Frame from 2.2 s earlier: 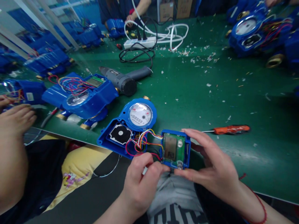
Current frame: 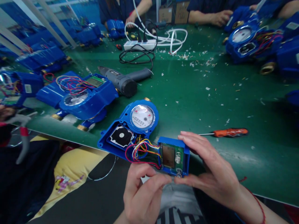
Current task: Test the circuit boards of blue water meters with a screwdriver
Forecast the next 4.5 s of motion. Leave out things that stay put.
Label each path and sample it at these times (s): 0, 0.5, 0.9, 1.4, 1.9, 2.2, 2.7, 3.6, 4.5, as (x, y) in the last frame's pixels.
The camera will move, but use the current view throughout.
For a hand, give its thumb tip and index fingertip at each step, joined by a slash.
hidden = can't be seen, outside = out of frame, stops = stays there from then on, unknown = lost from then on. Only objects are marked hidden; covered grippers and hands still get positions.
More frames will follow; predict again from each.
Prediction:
LCD circuit board in blue holder: (173, 156) (176, 150) (176, 150) (170, 145) (164, 136) (167, 134) (169, 136) (169, 137) (172, 134)
left hand: (158, 171)/(167, 180) (144, 179)/(151, 191) (130, 169)/(141, 171) (156, 152)/(169, 121) (161, 142)/(153, 118) (164, 140)/(161, 112) (166, 142)/(167, 118) (166, 142)/(166, 119) (173, 142)/(179, 147)
right hand: (177, 179)/(184, 141) (180, 171)/(188, 132) (180, 172)/(187, 129) (181, 133)/(163, 97) (182, 133)/(172, 132) (184, 143)/(174, 133) (189, 140)/(179, 134) (186, 149)/(177, 135) (182, 149)/(178, 139)

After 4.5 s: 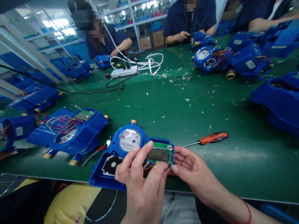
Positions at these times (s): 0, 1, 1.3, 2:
LCD circuit board in blue holder: (159, 153) (161, 154) (164, 159) hidden
left hand: (161, 161)/(166, 165) (161, 165)/(167, 167) (169, 203)/(162, 187) unknown
right hand: (169, 168)/(167, 156) (167, 165)/(168, 159) (171, 171)/(166, 164) (208, 161)/(203, 142)

